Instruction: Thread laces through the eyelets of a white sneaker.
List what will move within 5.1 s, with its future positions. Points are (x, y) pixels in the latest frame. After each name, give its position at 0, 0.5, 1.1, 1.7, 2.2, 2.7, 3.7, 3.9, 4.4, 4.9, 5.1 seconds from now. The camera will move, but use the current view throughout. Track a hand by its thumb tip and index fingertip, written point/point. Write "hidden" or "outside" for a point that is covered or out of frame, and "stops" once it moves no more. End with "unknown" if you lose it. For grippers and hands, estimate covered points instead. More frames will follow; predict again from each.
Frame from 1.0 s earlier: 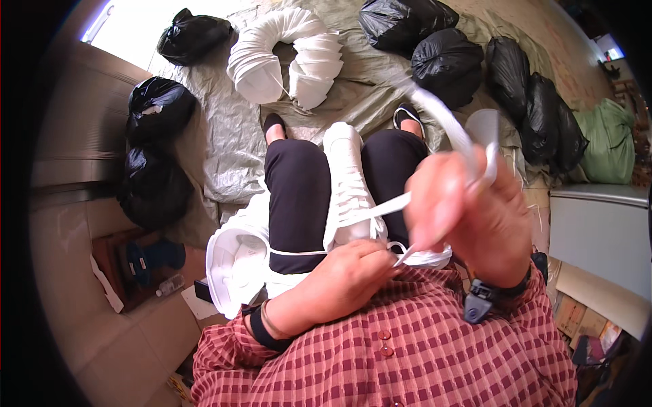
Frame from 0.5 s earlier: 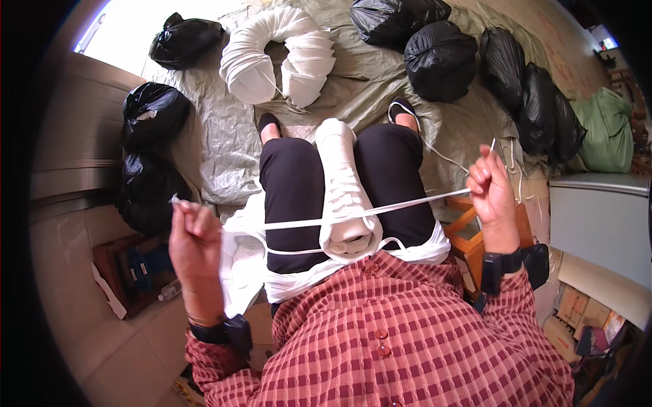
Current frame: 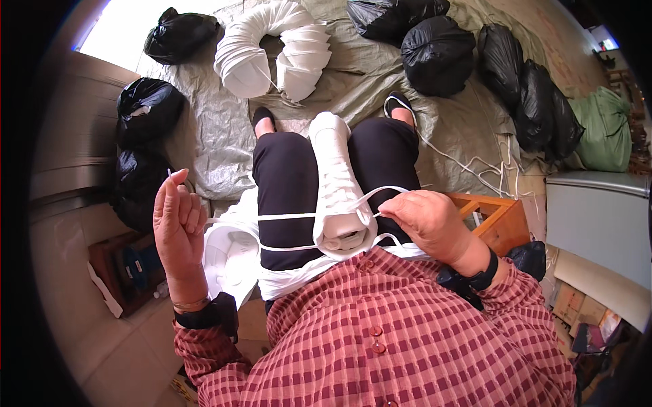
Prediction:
white shoelace: (344, 209) (342, 213) (344, 213) (340, 210) (339, 210) (349, 213) (361, 240) (362, 239) (355, 230) (351, 223) (343, 222)
left hand: (168, 186)/(182, 167) (304, 233)/(307, 226) (316, 229)/(310, 232) (319, 228)/(313, 224) (332, 245)/(334, 237) (347, 219)/(339, 221) (511, 342)/(510, 320) (509, 349)/(505, 326) (391, 187)/(380, 182) (342, 251)/(331, 251) (361, 263)/(355, 259)
right hand: (391, 218)/(384, 211) (383, 228)/(377, 217) (375, 227)/(380, 213) (366, 232)/(361, 219) (357, 262)/(358, 261) (354, 223)/(352, 203) (350, 232)/(335, 171) (356, 230)/(352, 184) (376, 231)/(363, 219) (362, 230)/(346, 228) (357, 238)/(346, 228)

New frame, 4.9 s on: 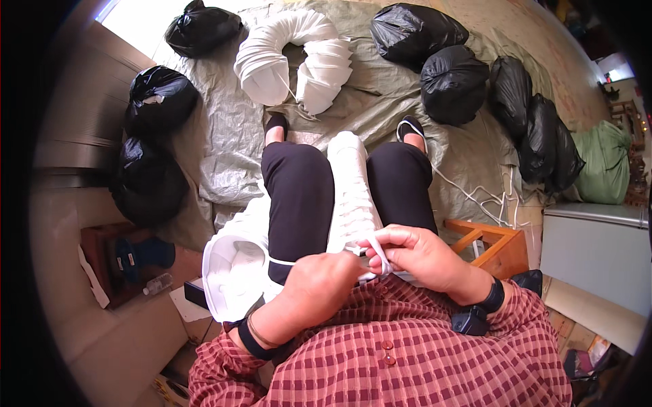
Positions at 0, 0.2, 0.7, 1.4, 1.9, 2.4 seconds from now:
white shoelace: (371, 242) (363, 241) (370, 246) (357, 233) (362, 240) (363, 226)
left hand: (359, 269)/(349, 268) (378, 282)/(373, 277) (394, 310)/(376, 301) (335, 261)/(351, 242) (336, 261)/(349, 249) (335, 253)/(353, 219)
right hand: (381, 250)/(365, 246) (375, 257)/(365, 246) (400, 269)/(398, 261) (370, 251)/(370, 237) (380, 238)/(382, 238) (387, 241)/(373, 204)

